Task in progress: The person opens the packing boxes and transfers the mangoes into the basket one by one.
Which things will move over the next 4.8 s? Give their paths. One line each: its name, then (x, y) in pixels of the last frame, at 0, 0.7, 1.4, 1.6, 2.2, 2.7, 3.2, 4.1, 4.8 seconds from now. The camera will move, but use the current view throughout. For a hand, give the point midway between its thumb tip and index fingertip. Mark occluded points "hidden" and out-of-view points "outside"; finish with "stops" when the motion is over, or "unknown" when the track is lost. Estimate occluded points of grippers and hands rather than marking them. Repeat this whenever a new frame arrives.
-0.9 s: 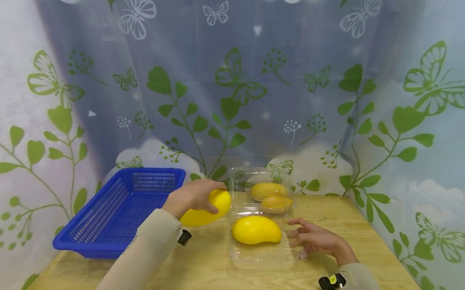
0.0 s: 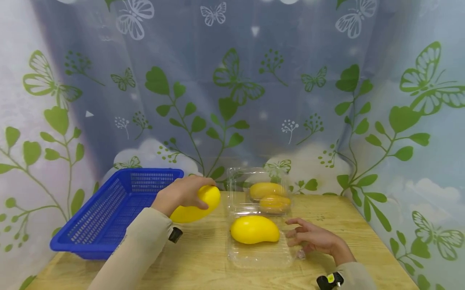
yellow mango: (195, 205) (188, 201) (170, 197) (164, 196) (153, 193) (150, 191) (145, 190) stops
left hand: (214, 195) (207, 190) (191, 184) (185, 183) (173, 180) (169, 178) (164, 177) (165, 181) (159, 179)

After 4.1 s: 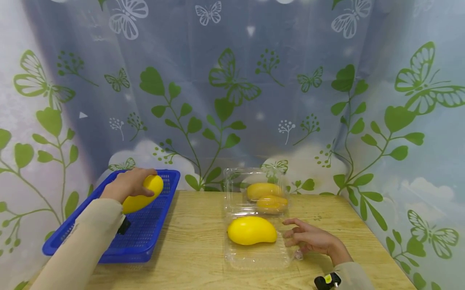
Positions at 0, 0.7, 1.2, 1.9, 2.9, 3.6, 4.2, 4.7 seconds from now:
yellow mango: (142, 195) (139, 193) (134, 195) (134, 196) (130, 199) stops
left hand: (160, 183) (155, 180) (149, 183) (148, 183) (141, 190) (141, 191) stops

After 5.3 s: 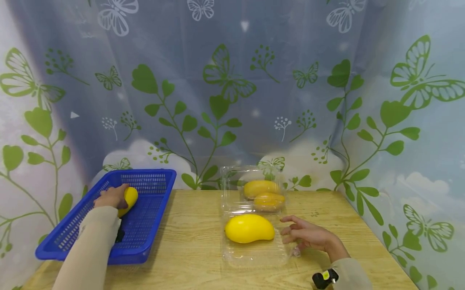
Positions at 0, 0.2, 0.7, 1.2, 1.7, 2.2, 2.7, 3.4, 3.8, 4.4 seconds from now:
left hand: (132, 193) (132, 192) (133, 191) (135, 188) (148, 181) (175, 172) (200, 173) (227, 185) (236, 192) (244, 202)

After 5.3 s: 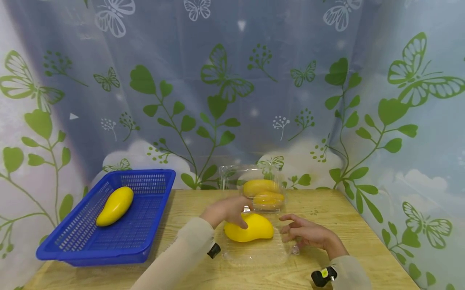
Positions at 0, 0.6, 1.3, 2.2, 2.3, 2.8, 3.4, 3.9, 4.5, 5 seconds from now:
yellow mango: (248, 228) (248, 228) (249, 230) (249, 231) (249, 231) (249, 226) (248, 221) (243, 218) (234, 214) (225, 211)
left hand: (250, 217) (250, 220) (254, 223) (254, 226) (255, 225) (254, 221) (251, 215) (246, 211) (237, 206) (229, 204)

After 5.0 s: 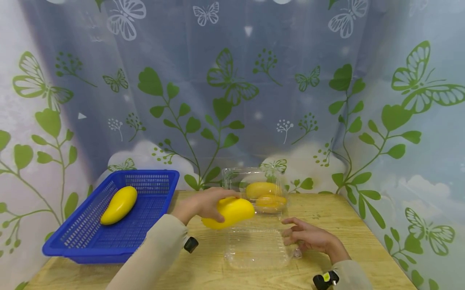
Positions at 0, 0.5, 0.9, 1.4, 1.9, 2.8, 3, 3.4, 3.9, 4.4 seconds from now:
yellow mango: (228, 213) (217, 208) (209, 206) (200, 203) (191, 199) (174, 192) (169, 191) (162, 189) (154, 189) (150, 192)
left hand: (232, 205) (221, 201) (214, 199) (206, 197) (197, 192) (181, 183) (178, 182) (171, 180) (162, 180) (159, 184)

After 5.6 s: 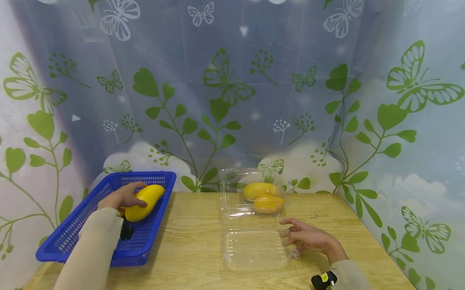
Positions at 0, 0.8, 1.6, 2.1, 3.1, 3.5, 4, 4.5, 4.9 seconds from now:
open clear plastic clamshell box: (253, 223) (253, 223) (253, 223) (253, 223) (253, 223) (253, 223) (250, 223) (246, 224) (240, 224)
left hand: (151, 194) (150, 195) (152, 195) (151, 195) (184, 181) (211, 208) (221, 222) (220, 227) (212, 225)
right hand: (280, 224) (280, 224) (280, 224) (280, 224) (280, 224) (280, 224) (278, 225) (274, 226) (268, 226)

